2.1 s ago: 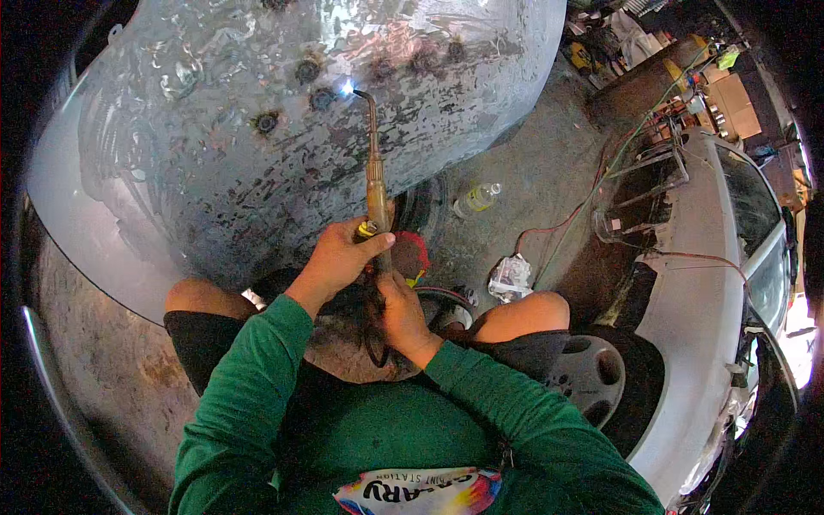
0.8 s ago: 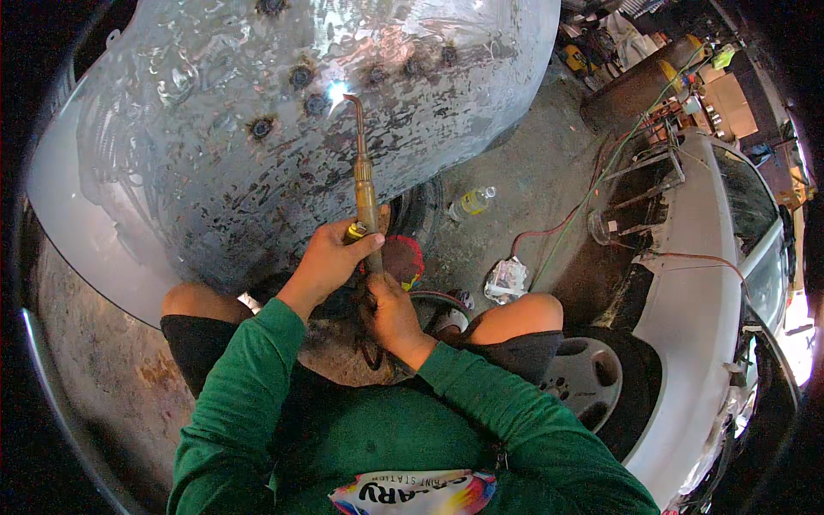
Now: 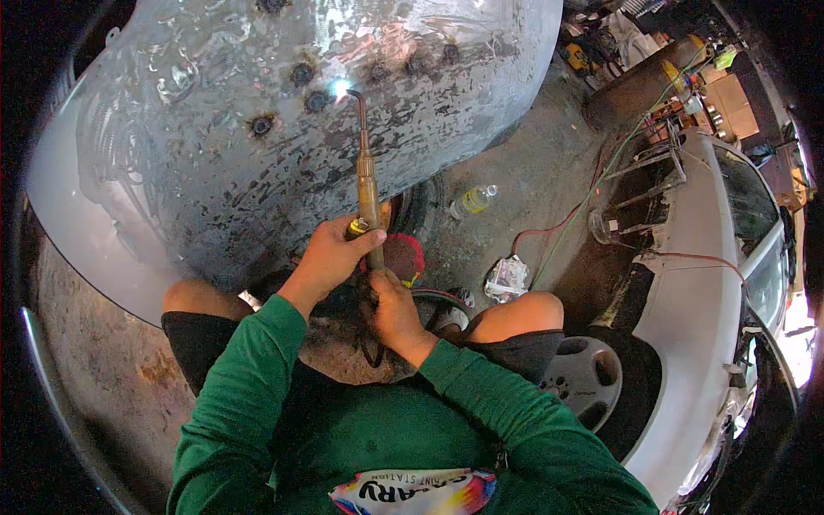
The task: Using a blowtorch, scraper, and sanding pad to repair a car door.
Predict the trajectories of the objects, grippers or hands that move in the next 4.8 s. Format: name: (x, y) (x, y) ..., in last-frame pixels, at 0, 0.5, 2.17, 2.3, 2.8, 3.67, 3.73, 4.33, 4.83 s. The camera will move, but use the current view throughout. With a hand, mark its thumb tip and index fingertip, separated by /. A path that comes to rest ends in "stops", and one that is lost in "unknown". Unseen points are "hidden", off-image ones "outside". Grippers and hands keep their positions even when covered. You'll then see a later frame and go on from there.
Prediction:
brass gas blowtorch: (368, 198) (370, 204) (378, 203) (378, 200) (445, 227) (429, 305) (420, 301) (428, 319) (420, 307)
small yellow lighter: (357, 228) (360, 234) (366, 230) (367, 228) (365, 235) (162, 381) (178, 401) (146, 386) (106, 363)
left hand: (383, 233)/(379, 233) (381, 241)/(378, 239) (389, 236)/(385, 230) (390, 235)/(385, 230) (384, 248)/(375, 227) (176, 368)/(172, 365) (187, 394)/(182, 392) (231, 397)/(231, 392) (122, 348)/(118, 336)
right hand: (365, 301)/(367, 277) (373, 302)/(369, 281) (378, 302)/(375, 281) (377, 301)/(375, 278) (422, 314)/(428, 291) (429, 324)/(426, 316) (422, 332)/(418, 325) (464, 382)/(462, 374) (388, 409)/(385, 403)

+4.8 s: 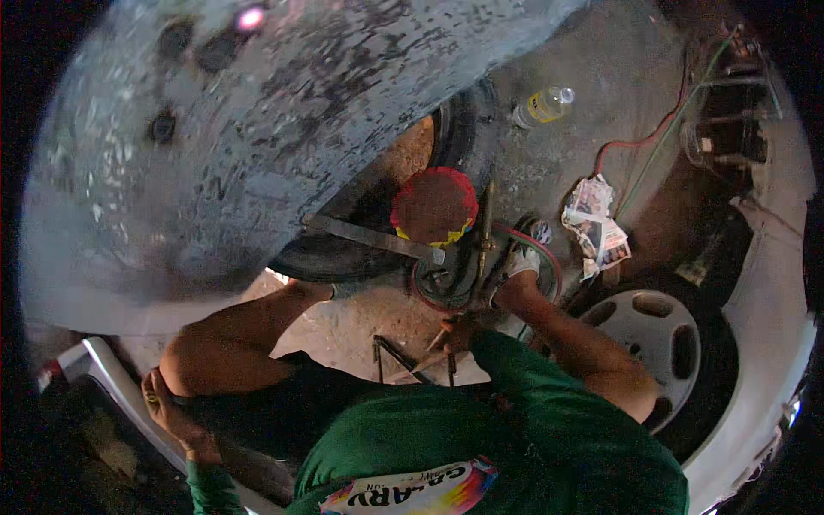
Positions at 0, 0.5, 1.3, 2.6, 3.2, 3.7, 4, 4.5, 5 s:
small yellow lighter: (152, 398) (161, 372) (173, 294) (262, 164) (261, 165) (263, 161) (266, 160) stops
small body hammer: hidden hidden (474, 360) (386, 54) (342, 39) (347, 43) (383, 24) (371, 26) (375, 11)
left hand: (160, 379)/(155, 366) (166, 352)/(174, 350) (178, 281)/(169, 265) (271, 163)/(257, 175) (270, 162)/(256, 171) (272, 163)/(257, 169) (276, 161)/(263, 173) (277, 170)/(265, 171) (279, 170)/(266, 175)
right hand: (447, 363)/(445, 355) (488, 330)/(483, 322) (452, 346)/(445, 329) (358, 61)/(372, 34) (354, 59)/(372, 37) (350, 66)/(369, 48) (375, 54)/(391, 38) (359, 56)/(383, 41) (362, 42)/(385, 26)

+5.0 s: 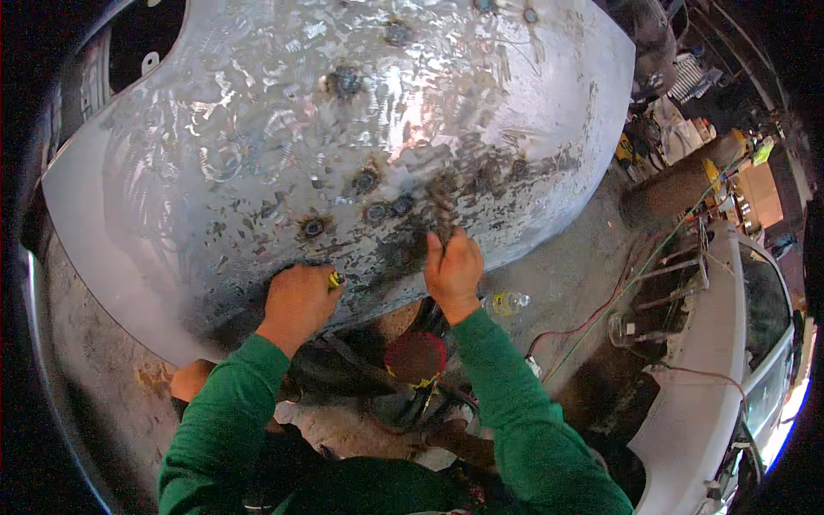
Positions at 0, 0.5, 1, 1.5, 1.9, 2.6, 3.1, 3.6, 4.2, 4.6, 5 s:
small yellow lighter: (335, 279) (335, 281) (336, 276) (327, 277) (324, 278) (322, 277) (321, 275) (324, 273) (327, 287) (306, 270) (319, 271)
small body hammer: (444, 219) (450, 229) (458, 234) (422, 250) (418, 234) (422, 231) (418, 231) (414, 233) (331, 314) (307, 288) (312, 278)
round red and yellow sanding pad: (416, 359) (416, 359) (416, 359) (416, 359) (416, 359) (416, 359) (416, 359) (416, 359) (416, 359) (416, 354) (479, 219)
left hand: (338, 290)/(322, 286) (340, 288)/(324, 283) (343, 285)/(323, 281) (338, 282)/(318, 277) (337, 283)/(317, 279) (338, 279)/(316, 277) (336, 278)/(316, 277) (338, 278)/(320, 276) (363, 295)/(353, 297) (332, 276)/(307, 283) (336, 281)/(312, 282)
right hand: (429, 236)/(444, 231) (430, 242)/(446, 234) (429, 241)/(440, 239) (411, 252)/(424, 245) (410, 250)/(424, 247) (410, 240)/(427, 235) (409, 236)/(425, 234) (409, 241)/(425, 237) (335, 353)/(356, 307) (416, 372)/(411, 350) (468, 238)/(488, 212)

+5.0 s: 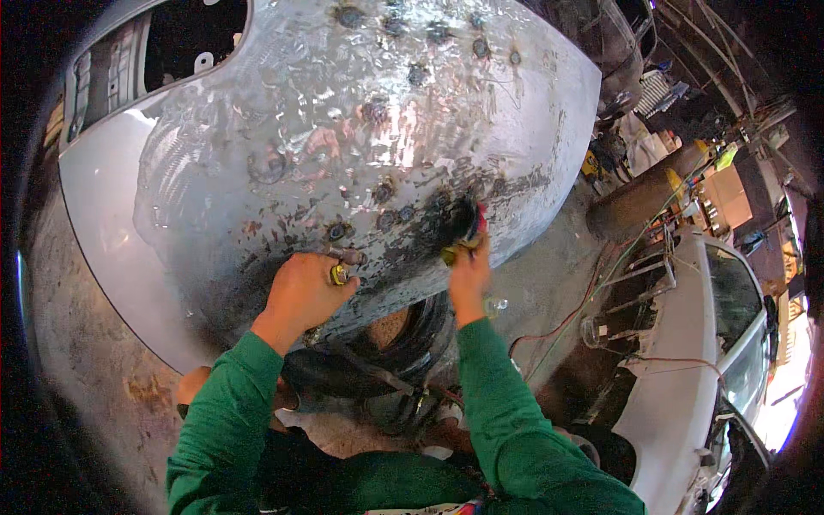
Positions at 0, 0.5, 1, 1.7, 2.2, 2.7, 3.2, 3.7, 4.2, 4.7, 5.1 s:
small yellow lighter: (339, 274) (298, 264) (317, 249) (333, 243) (310, 249) (326, 245) (316, 244) (302, 246) (308, 244) (312, 240) (303, 241)
small body hammer: (332, 281) (301, 267) (316, 255) (328, 247) (306, 256) (320, 251) (314, 247) (300, 248) (307, 245) (313, 242) (302, 242)
round red and yellow sanding pad: (466, 232) (397, 224) (448, 213) (466, 216) (366, 240) (427, 220) (418, 244) (405, 266) (406, 259) (424, 233) (418, 263)
left hand: (354, 283)/(331, 285) (312, 266)/(294, 271) (333, 253)/(308, 261) (348, 249)/(328, 254) (322, 253)/(304, 257) (335, 250)/(316, 254) (329, 242)/(308, 247) (317, 245)/(303, 245) (320, 246)/(307, 244) (329, 244)/(310, 248) (318, 243)/(301, 245)
right hand: (457, 248)/(473, 226) (373, 257)/(400, 221) (393, 246)/(417, 212) (441, 222)/(470, 207) (362, 263)/(367, 238) (418, 228)/(440, 207) (408, 253)/(426, 227) (397, 268)/(406, 251) (383, 267)/(383, 244) (418, 232)/(430, 216) (411, 277)/(420, 253)

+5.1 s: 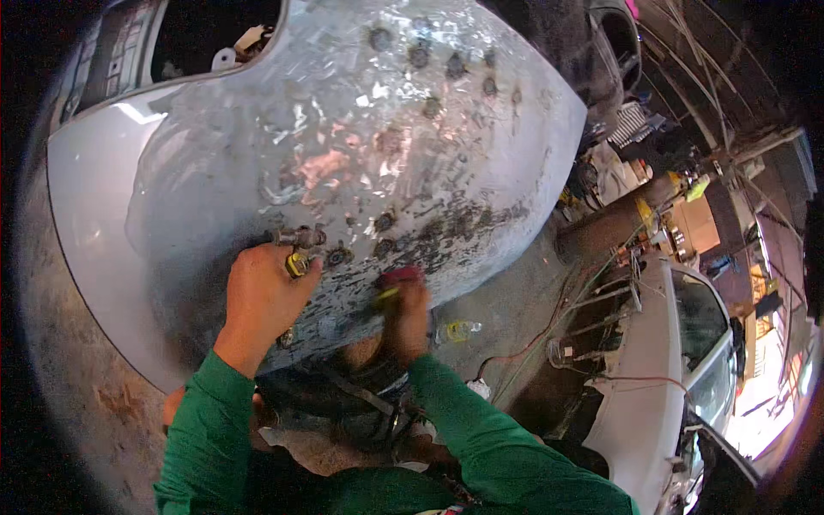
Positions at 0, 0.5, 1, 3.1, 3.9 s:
round red and yellow sanding pad: (398, 286) (417, 242) (378, 218) (408, 248) (438, 267)
right hand: (392, 299)/(401, 276) (399, 261)/(422, 233) (345, 249)/(375, 214) (400, 242)/(409, 235) (413, 267)/(431, 257)

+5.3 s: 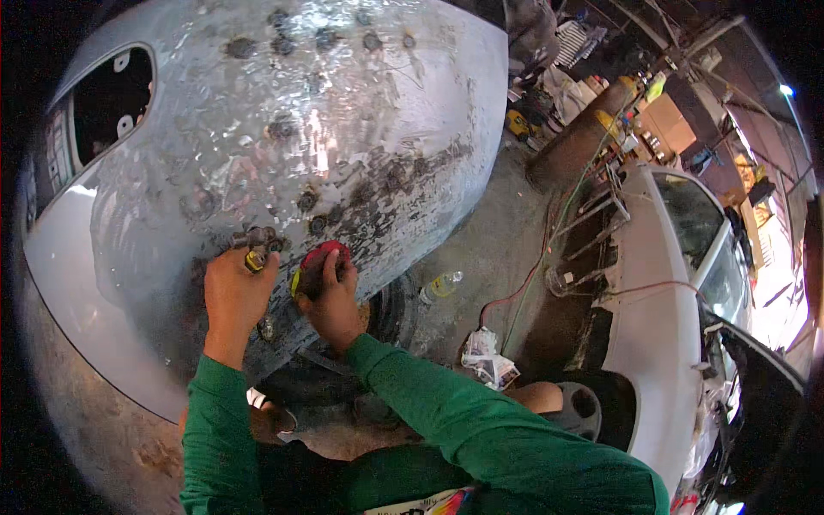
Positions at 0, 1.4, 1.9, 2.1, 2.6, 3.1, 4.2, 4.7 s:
small yellow lighter: (255, 260) (278, 270) (273, 277) (283, 298) (304, 308) (309, 299) (326, 279) hidden
small body hammer: (261, 265) (357, 264) (338, 280) (339, 285) (361, 261) (377, 238) (398, 223) (404, 214)
round red and yellow sanding pad: (321, 269) (394, 337) (394, 337) (394, 337) (394, 337) hidden hidden hidden
left hand: (272, 257)/(256, 268) (302, 267)/(287, 261) (290, 278)/(279, 274) (296, 302)/(287, 294) (305, 311)/(305, 263) (296, 302)/(309, 251) (314, 282)/(328, 235) (331, 265)/(349, 220)
right hand: (302, 288)/(331, 249) (341, 277)/(352, 263) (331, 290)/(342, 286) (340, 288)/(351, 284) (356, 268)/(370, 266) (371, 248)/(385, 245) (390, 233)/(396, 236) (404, 223)/(410, 226)

